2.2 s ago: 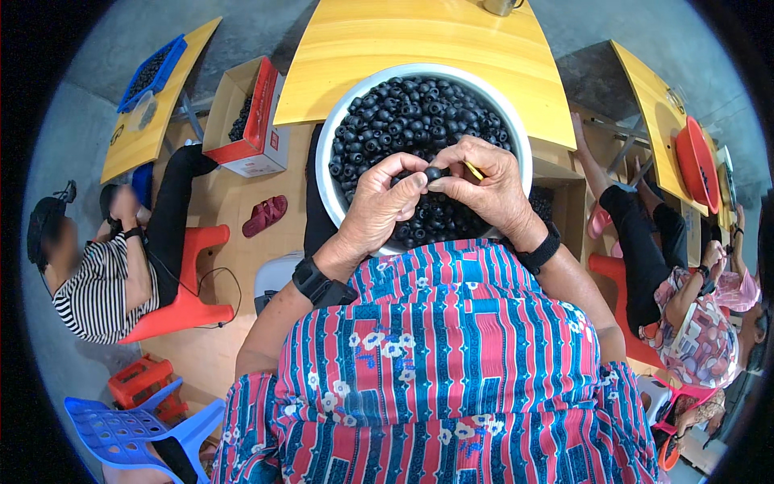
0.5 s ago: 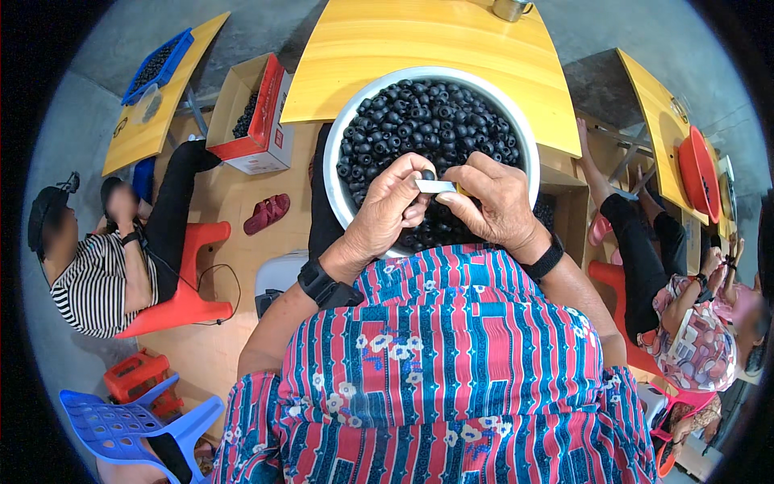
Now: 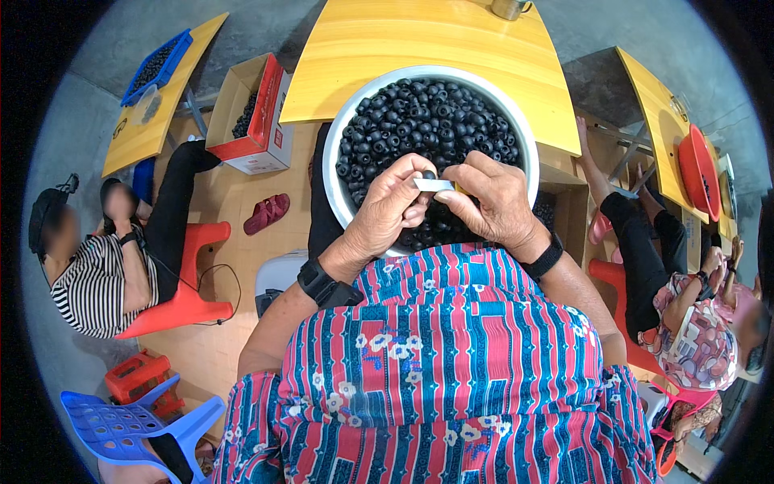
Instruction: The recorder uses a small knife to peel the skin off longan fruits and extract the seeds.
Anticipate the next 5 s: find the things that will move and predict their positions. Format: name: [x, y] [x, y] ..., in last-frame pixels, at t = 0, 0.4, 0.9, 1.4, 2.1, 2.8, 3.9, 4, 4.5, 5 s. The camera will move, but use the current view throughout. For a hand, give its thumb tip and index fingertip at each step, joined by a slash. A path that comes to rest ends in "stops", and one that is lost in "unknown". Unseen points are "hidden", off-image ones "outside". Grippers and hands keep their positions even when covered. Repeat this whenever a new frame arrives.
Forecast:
small yellow-handled knife: [449, 185] [457, 150] [449, 185] [443, 195] [448, 181] hidden [465, 153] [466, 154] [460, 159] [458, 161]
dark round fruit: [428, 177] [432, 183] [423, 172] [420, 174] [424, 169] [605, 220] hidden hidden hidden hidden
left hand: [417, 170]/[434, 178] [424, 178]/[437, 187] [413, 169]/[431, 167] [411, 164]/[425, 165] [411, 172]/[427, 167] [607, 228]/[594, 227] [404, 205]/[420, 192] [405, 207]/[421, 193] [410, 208]/[415, 191] [416, 208]/[421, 194]
right hand: [441, 198]/[451, 181] [455, 162]/[463, 160] [440, 198]/[429, 159] [444, 202]/[422, 161] [444, 192]/[436, 154] [419, 190]/[405, 164] [457, 160]/[453, 152] [457, 161]/[454, 152] [453, 165]/[452, 155] [451, 167]/[451, 157]

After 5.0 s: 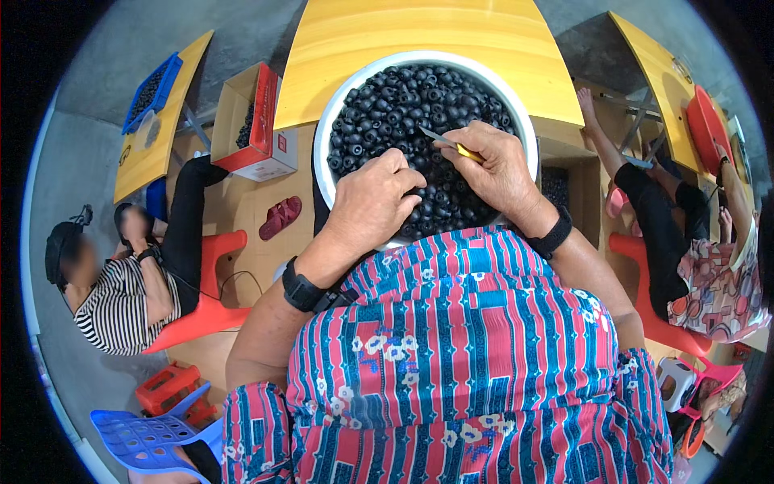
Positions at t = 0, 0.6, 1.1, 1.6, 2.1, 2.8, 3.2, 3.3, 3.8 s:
small yellow-handled knife: [452, 145] [459, 150] [447, 172] [445, 169] [445, 169] [447, 144] [444, 174] stops
left hand: [415, 199]/[418, 183] [428, 168]/[429, 153] [423, 164]/[428, 154] [421, 165]/[429, 159] [423, 165]/[431, 164] [422, 167]/[429, 164] [420, 169]/[429, 162] [421, 169]/[430, 163] [428, 171]/[435, 168]
right hand: [446, 152]/[444, 142] [449, 162]/[444, 148] [442, 185]/[445, 169] [440, 182]/[446, 166] [440, 180]/[447, 168] [455, 152]/[459, 154] [440, 182]/[449, 175] stops

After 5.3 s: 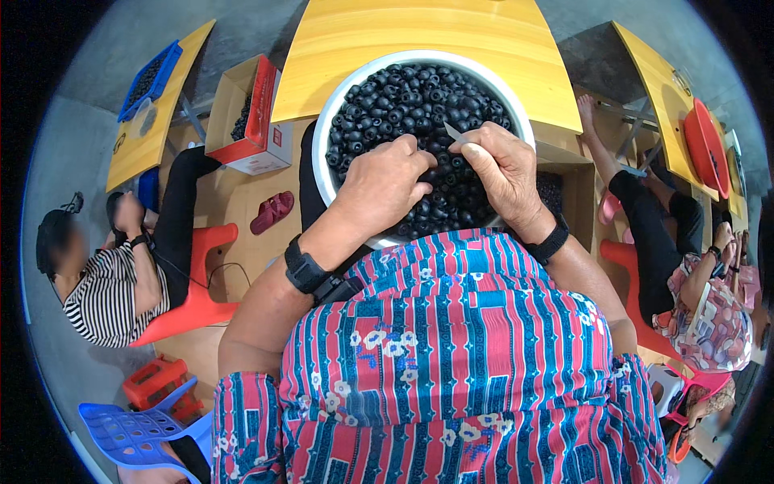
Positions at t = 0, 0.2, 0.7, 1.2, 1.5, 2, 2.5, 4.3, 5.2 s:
small yellow-handled knife: [458, 136] [457, 137] [463, 155] [462, 164] [460, 160] [466, 154] [444, 168] [448, 172] [446, 165]
dark round fruit: hidden hidden [431, 166] [444, 168] [441, 165] [427, 154] stops
left hand: [425, 184]/[429, 163] [427, 177]/[432, 161] [427, 171]/[432, 159] [440, 170]/[443, 171] [439, 163]/[444, 168] [424, 155]/[432, 164] [414, 153]/[430, 164] stops
right hand: [465, 150]/[463, 149] [466, 150]/[462, 149] [445, 177]/[443, 149] [439, 184]/[437, 156] [438, 181]/[440, 152] [443, 173]/[450, 149] [439, 180]/[447, 166] [441, 185]/[423, 142] [443, 177]/[443, 157]

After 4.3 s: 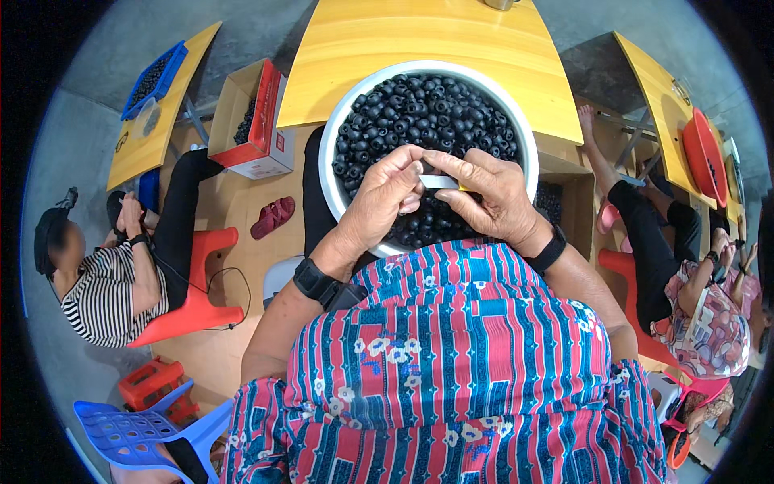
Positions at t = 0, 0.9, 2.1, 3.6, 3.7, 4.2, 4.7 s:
small yellow-handled knife: [452, 183] [451, 176] [447, 156] [458, 179] [468, 168] [474, 161] [472, 160]
dark round fruit: [428, 168] [427, 164] [429, 176] [431, 167] [405, 147] hidden hidden
left hand: [416, 160]/[434, 168] [418, 162]/[433, 169] [423, 168]/[434, 178] [424, 166]/[437, 171] [396, 146]/[412, 150] [370, 166]/[376, 161] [377, 183]/[376, 165]
right hand: [445, 195]/[429, 152] [447, 187]/[447, 168] [451, 167]/[455, 155] [448, 194]/[440, 150] [453, 180]/[451, 137] [459, 171]/[455, 139] [458, 171]/[452, 140]

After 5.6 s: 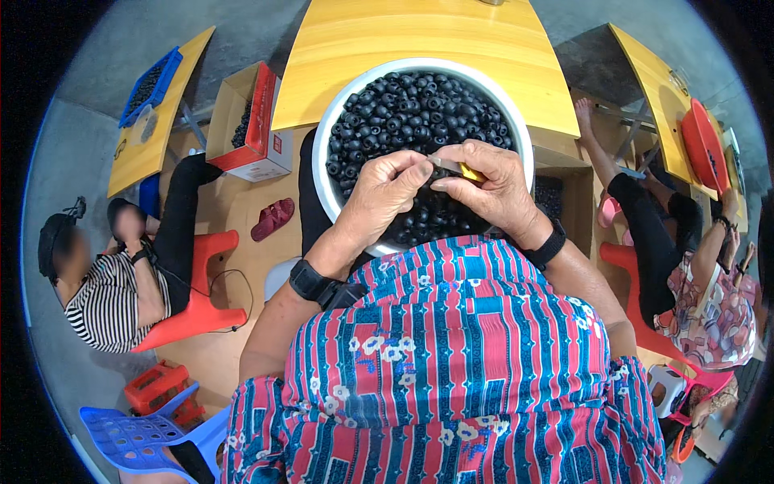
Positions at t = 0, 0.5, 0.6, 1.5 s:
dark round fruit: [435, 174] [426, 166] stops
left hand: [429, 169]/[435, 177] [417, 164]/[430, 167] [412, 163]/[426, 164] [418, 168]/[427, 172]
right hand: [437, 189]/[435, 161] [455, 172]/[452, 157] [445, 181]/[448, 171] [439, 189]/[448, 174]

